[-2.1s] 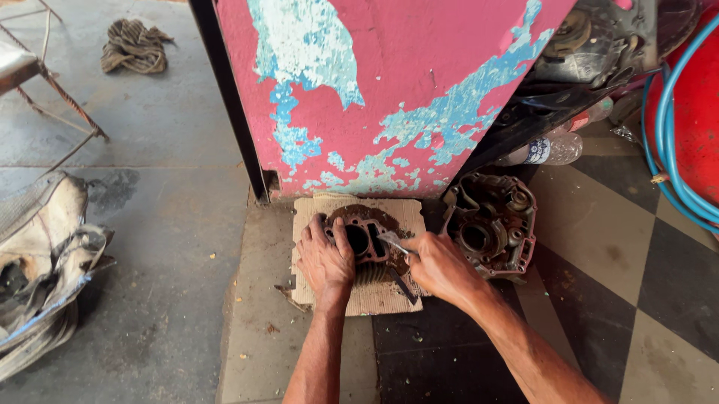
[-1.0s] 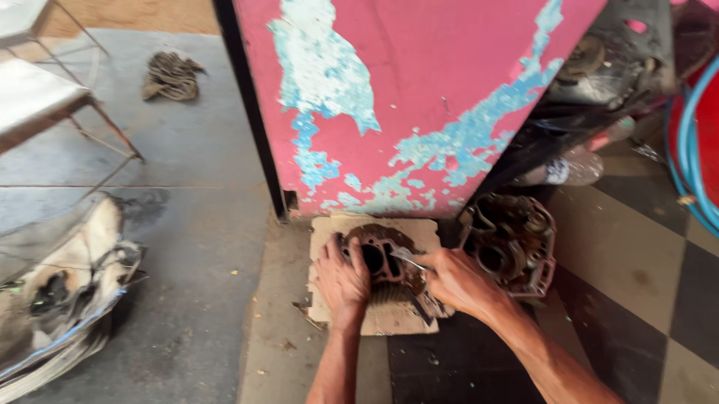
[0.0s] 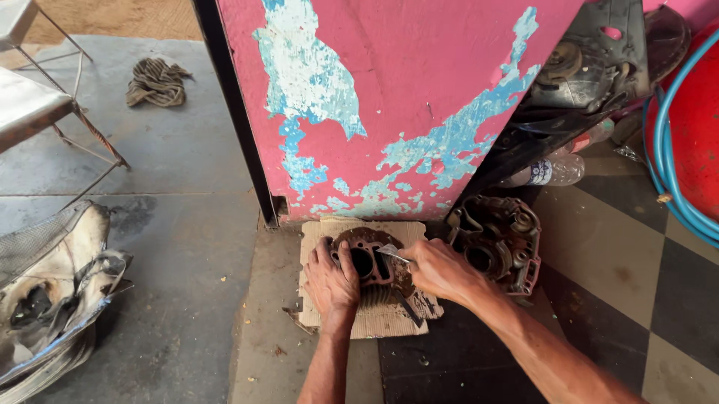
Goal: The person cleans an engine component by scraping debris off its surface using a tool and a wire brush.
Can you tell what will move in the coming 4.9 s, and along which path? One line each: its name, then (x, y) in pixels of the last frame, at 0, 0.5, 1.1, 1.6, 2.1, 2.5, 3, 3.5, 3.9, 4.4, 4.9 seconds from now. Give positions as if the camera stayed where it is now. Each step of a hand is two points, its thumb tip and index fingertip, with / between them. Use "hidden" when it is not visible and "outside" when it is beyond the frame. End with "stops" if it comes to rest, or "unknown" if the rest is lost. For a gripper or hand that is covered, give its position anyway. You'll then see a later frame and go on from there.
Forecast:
flat metal scraper: (402, 258) (403, 256) (402, 254) (400, 252) (405, 252) (401, 250) (397, 247) (398, 245) (400, 245) (444, 239) (411, 295)
right hand: (419, 268)/(403, 252) (424, 264)/(408, 251) (419, 261)/(404, 248) (423, 260)/(404, 247) (421, 260)/(407, 250) (419, 255)/(401, 244) (418, 254)/(397, 242) (416, 251)/(395, 242) (412, 251)/(392, 243) (439, 241)/(438, 222) (419, 313)/(413, 294)

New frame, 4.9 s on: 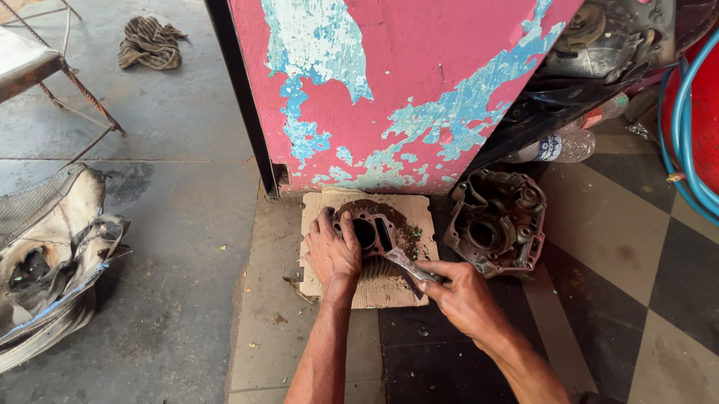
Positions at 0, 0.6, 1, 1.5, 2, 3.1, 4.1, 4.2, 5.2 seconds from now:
flat metal scraper: (413, 269) (407, 266) (402, 257) stops
right hand: (421, 287)/(415, 269) (423, 278)/(411, 264) (416, 272)/(410, 256) (420, 277)/(408, 261) (416, 277)/(407, 262) (422, 283)/(411, 264) stops

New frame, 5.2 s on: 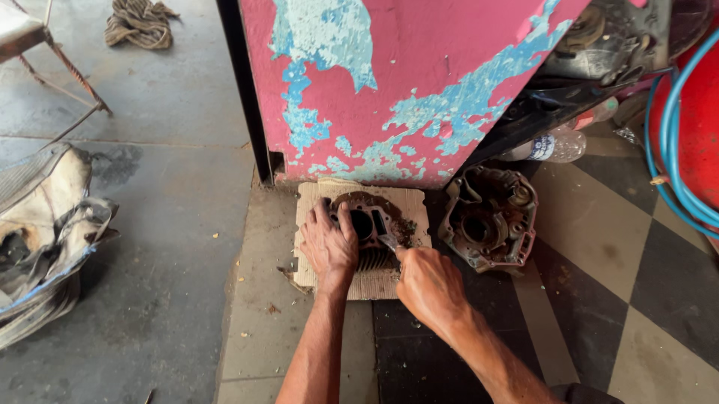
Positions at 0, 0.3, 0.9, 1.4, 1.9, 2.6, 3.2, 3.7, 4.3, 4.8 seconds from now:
flat metal scraper: (395, 248) (394, 250) (392, 246) (391, 243) (393, 239) (391, 239) (392, 238) (391, 234) (390, 229) (388, 226)
right hand: (418, 274)/(405, 255) (416, 274)/(405, 256) (416, 272)/(405, 256) (415, 266)/(402, 248) (414, 263)/(402, 248) (411, 261)/(401, 252) (410, 259)/(403, 254) (410, 255)/(402, 250) (410, 249)/(400, 244) (405, 249)/(401, 248)

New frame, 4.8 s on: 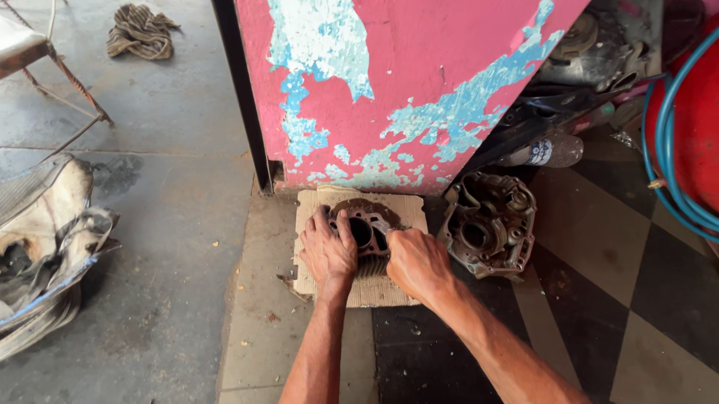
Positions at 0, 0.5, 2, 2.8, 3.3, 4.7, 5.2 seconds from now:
flat metal scraper: (389, 232) (391, 242) (402, 237) (409, 224) (401, 270) (399, 257) (394, 254)
right hand: (405, 255)/(401, 253) (406, 262)/(399, 250) (416, 247)/(405, 232) (415, 235)/(409, 223) (414, 284)/(406, 268) (415, 276)/(403, 261) (409, 270)/(402, 255)

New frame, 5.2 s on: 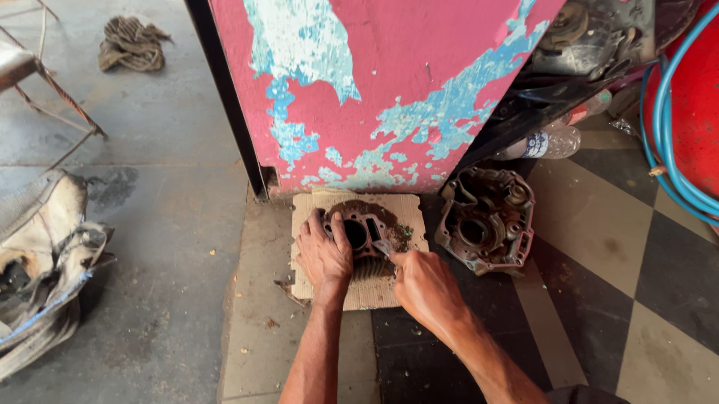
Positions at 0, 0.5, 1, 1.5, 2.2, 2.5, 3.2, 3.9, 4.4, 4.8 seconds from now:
flat metal scraper: (391, 255) (392, 255) (392, 258) (386, 251) (383, 246) (382, 245) (383, 247) (381, 229) (429, 282) (441, 284)
left hand: (340, 214)/(319, 209) (338, 214)/(318, 210) (337, 214)/(317, 209) (338, 217)/(319, 212) (336, 216)/(317, 211) (333, 218)/(316, 212) (333, 218)/(314, 213) (334, 219)/(318, 214) (329, 223)/(301, 220) (329, 237)/(306, 235)
right hand: (406, 271)/(399, 255) (411, 278)/(400, 260) (410, 278)/(397, 256) (402, 271)/(394, 255) (403, 267)/(390, 253) (396, 260)/(386, 250) (397, 268)/(386, 251) (393, 248)/(381, 237) (434, 298)/(434, 289) (442, 303)/(442, 291)

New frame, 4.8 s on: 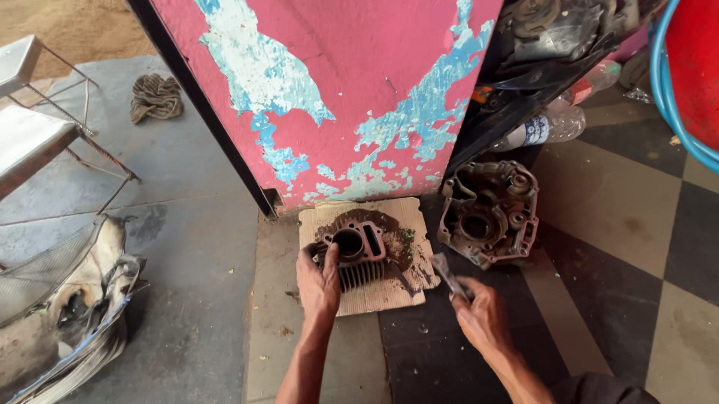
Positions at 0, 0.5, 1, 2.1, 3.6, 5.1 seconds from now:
finned metal engine cylinder block: (353, 249) (358, 249) (354, 248) (369, 244) stops
flat metal scraper: (453, 283) (419, 275) (433, 275) (428, 280) (426, 273) (404, 272)
left hand: (334, 246)/(315, 246) (347, 274)/(327, 257) (384, 263)/(317, 253) (390, 292)/(330, 249) (384, 288)/(325, 240) (384, 289)/(326, 241)
right hand: (455, 302)/(454, 289) (438, 297)/(436, 277) (442, 294)/(441, 285) (438, 299)/(438, 283) (434, 291)/(434, 275) (420, 284)/(415, 274)

